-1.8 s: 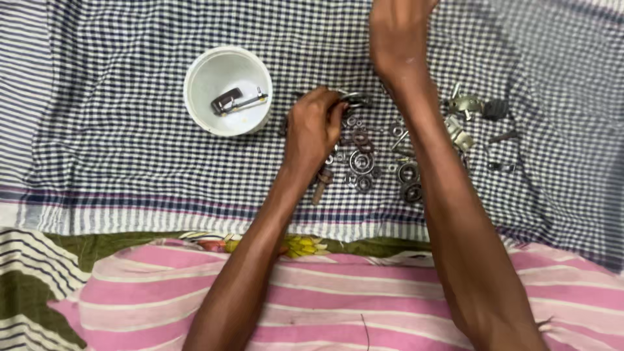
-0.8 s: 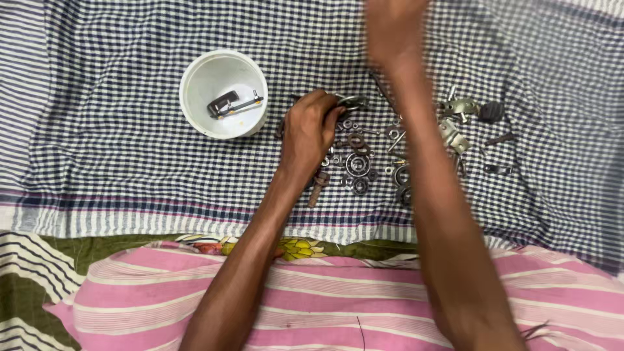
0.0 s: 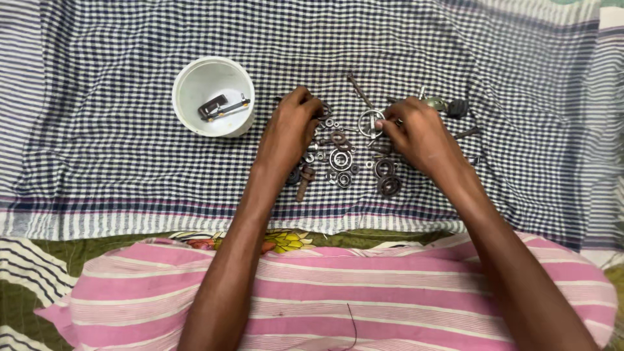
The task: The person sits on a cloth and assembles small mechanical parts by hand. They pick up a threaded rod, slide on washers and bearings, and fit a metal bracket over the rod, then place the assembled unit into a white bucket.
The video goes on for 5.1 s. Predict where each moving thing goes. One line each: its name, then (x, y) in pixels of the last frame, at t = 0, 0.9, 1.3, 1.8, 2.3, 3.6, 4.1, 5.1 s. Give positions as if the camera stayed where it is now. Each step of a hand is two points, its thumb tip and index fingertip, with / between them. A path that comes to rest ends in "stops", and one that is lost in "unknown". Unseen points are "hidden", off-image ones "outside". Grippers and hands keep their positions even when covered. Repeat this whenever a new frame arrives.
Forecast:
rusty threaded bolt: (304, 184) (340, 140) (335, 155) (334, 156) (343, 146) (318, 147) (335, 148) (351, 148)
rusty washer: hidden hidden hidden hidden hidden hidden (335, 148) (348, 155)
left hand: (314, 122)/(321, 112) (336, 141)/(339, 144) (334, 156)/(334, 162) (332, 157)/(334, 164) (334, 151)/(339, 144) (308, 142)/(310, 144) (319, 149)/(324, 154) (336, 147)/(350, 139)
right hand: (380, 124)/(385, 124) (349, 146)/(345, 139) (344, 163)/(346, 164) (340, 167)/(348, 168) (350, 154)/(353, 158) (348, 154)/(349, 149) (342, 159)/(346, 138) (360, 149)/(352, 135)

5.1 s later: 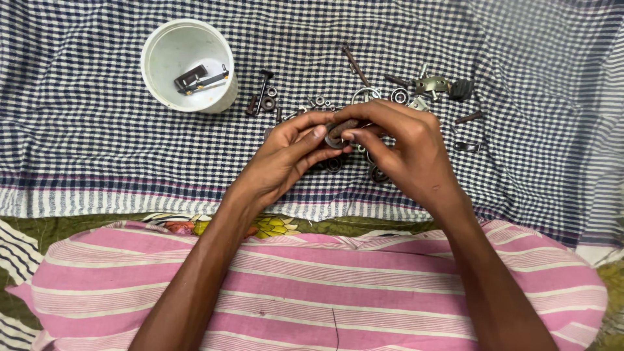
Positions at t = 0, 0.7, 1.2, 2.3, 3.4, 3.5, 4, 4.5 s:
rusty threaded bolt: (341, 130) (347, 133) (342, 130) (304, 106) (335, 127) (334, 128) (319, 114) (302, 99)
large steel ball bearing with dark face: (378, 174) (378, 174) (378, 174) (378, 174) (378, 174) (378, 174) (378, 174) (375, 153)
rusty washer: (336, 137) (331, 132) (327, 131) hidden (326, 128) (325, 130) (313, 115) (294, 109)
left hand: (324, 127)/(341, 118) (325, 127)/(337, 120) (324, 124)/(335, 119) (291, 104)/(298, 113) (318, 117)/(324, 130) (317, 116)/(329, 128) (306, 103)/(323, 123) (291, 110)/(306, 92)
right hand: (350, 131)/(341, 115) (337, 147)/(336, 116) (349, 143)/(340, 111) (398, 138)/(389, 115) (340, 134)/(332, 113) (338, 135)/(329, 112) (364, 99)/(363, 81) (366, 179)/(378, 131)

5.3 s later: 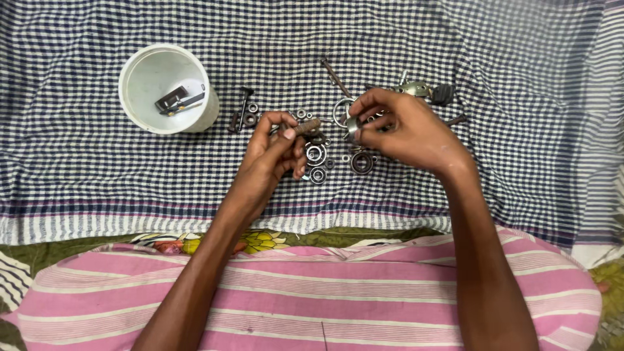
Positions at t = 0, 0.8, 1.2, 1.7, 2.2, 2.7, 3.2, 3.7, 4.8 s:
rusty threaded bolt: (305, 128) (319, 132) (310, 132) (308, 136) (317, 114) (314, 116) (322, 119) (310, 114) (312, 120)
large steel ball bearing with dark face: (353, 130) (333, 127) (318, 128) (306, 134) (309, 121) (341, 96) (329, 127) (357, 100) (308, 127)
rusty washer: hidden (309, 135) (310, 131) (309, 129) (309, 126) (309, 124) (314, 128) (343, 100) hidden
left hand: (293, 130)/(296, 128) (301, 135)/(315, 125) (297, 135)/(297, 115) (286, 121)/(311, 124) (301, 131)/(311, 119) (300, 135)/(303, 121) (307, 139)/(307, 130) (297, 133)/(298, 123) (296, 126)/(310, 121)
right hand: (358, 137)/(353, 117) (340, 113)/(322, 111) (327, 128)/(318, 110) (311, 145)/(306, 128) (313, 134)/(315, 108) (346, 106)/(334, 74) (313, 149)/(311, 121) (335, 117)/(337, 88) (309, 146)/(304, 107)

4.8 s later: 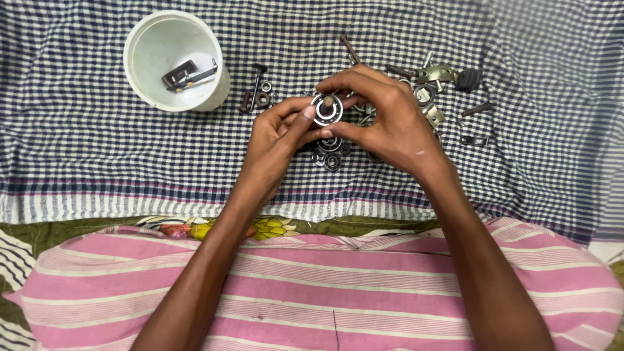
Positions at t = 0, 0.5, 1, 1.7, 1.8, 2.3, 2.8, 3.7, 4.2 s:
rusty threaded bolt: (328, 104) (302, 89) (296, 89) (303, 93) (306, 94) (319, 98) (315, 89) (322, 98) (333, 100)
large steel ball bearing with dark face: (327, 109) (303, 94) (299, 93) (304, 97) (307, 100) (318, 106) (314, 95) (315, 101) (321, 106)
large open steel ball bearing: (330, 141) (330, 141) (330, 141) (330, 141) (330, 141) (330, 141) (330, 141) (333, 92) (322, 104)
rusty washer: hidden hidden (332, 115) (330, 116) (331, 112) (319, 102) (314, 94) (319, 100) hidden
left hand: (311, 110)/(325, 105) (290, 93)/(298, 80) (303, 105)/(298, 73) (308, 109)/(302, 78) (311, 111)/(305, 81) (321, 122)/(315, 87) (318, 115)/(310, 76) (320, 121)/(313, 82) (324, 130)/(318, 87)
right hand: (325, 130)/(321, 89) (339, 156)/(322, 123) (350, 110)/(340, 104) (344, 125)/(337, 118) (343, 113)/(336, 107) (327, 109)/(324, 80) (353, 87)/(341, 67) (342, 111)/(330, 69) (333, 122)/(315, 82)

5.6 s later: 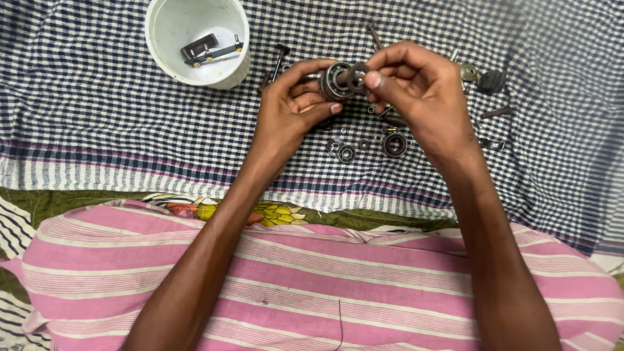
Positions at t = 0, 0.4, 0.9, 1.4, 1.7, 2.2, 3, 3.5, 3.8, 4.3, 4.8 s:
rusty threaded bolt: (345, 78) (349, 82) (343, 80) (342, 82) (341, 81) (339, 81) (341, 80) (361, 110) (367, 109) (346, 79) (355, 91)
large steel ball bearing with dark face: (330, 83) (340, 87) (336, 86) (339, 90) (339, 89) (338, 89) (338, 89) (354, 115) (352, 111) (336, 86) (344, 96)
large open steel ball bearing: (338, 81) (347, 85) (342, 83) (342, 85) (342, 84) (342, 84) (342, 84) (361, 112) (361, 110) (344, 83) (352, 93)
small steel ball bearing: (346, 153) (346, 153) (346, 153) (346, 153) (346, 153) (346, 153) (350, 150) (374, 105) (376, 108) (382, 111) (377, 121)
dark flat washer: (358, 78) (348, 84) (342, 82) (340, 84) (339, 83) (338, 84) (339, 82) (340, 82) (341, 82) (343, 81) (352, 93)
left hand: (337, 110)/(333, 63) (340, 114)/(340, 67) (337, 113)/(335, 65) (338, 109)/(339, 71) (339, 107)/(337, 69) (338, 108)/(336, 70) (337, 107)/(333, 69) (354, 130)/(361, 93) (352, 130)/(357, 93) (339, 104)/(339, 63) (344, 115)/(346, 75)
right hand: (370, 80)/(369, 70) (380, 68)/(376, 67) (452, 55)/(452, 44) (435, 139)/(436, 129) (397, 157)/(391, 133) (403, 144)/(401, 137) (349, 166)/(345, 141) (369, 121)/(371, 92) (375, 123)/(374, 93) (377, 127)/(379, 101) (377, 119)/(379, 105)

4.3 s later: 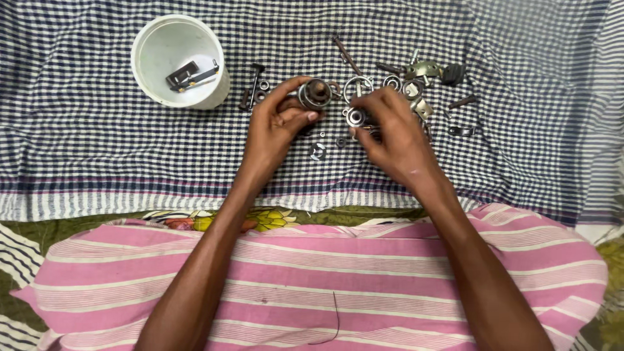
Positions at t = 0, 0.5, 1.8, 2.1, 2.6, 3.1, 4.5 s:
rusty threaded bolt: (319, 90) (330, 100) (313, 90) (315, 91) (343, 113) (343, 116) (332, 107)
large steel ball bearing with dark face: (310, 97) (319, 106) (302, 97) (304, 98) (329, 115) (331, 119) (323, 110)
large open steel ball bearing: (316, 94) (326, 103) (309, 94) (311, 95) (337, 114) (338, 118) (330, 108)
small steel ball bearing: (356, 117) (352, 127) stops
steel bearing outer ring: (375, 140) (375, 140) (375, 140) (374, 144) (357, 109) (357, 111) (372, 108)
dark flat washer: (318, 92) (328, 102) (312, 92) (313, 93) hidden hidden (331, 108)
left hand: (314, 114)/(311, 76) (321, 124)/(320, 86) (305, 116)/(298, 78) (306, 118)/(300, 80) (329, 137)/(331, 101) (334, 137)/(338, 100) (324, 126)/(327, 85)
right hand: (353, 132)/(352, 108) (351, 125)/(351, 112) (377, 133)/(374, 126) (373, 165)/(367, 130) (351, 131)/(359, 93) (351, 131)/(359, 94) (364, 131)/(373, 97)

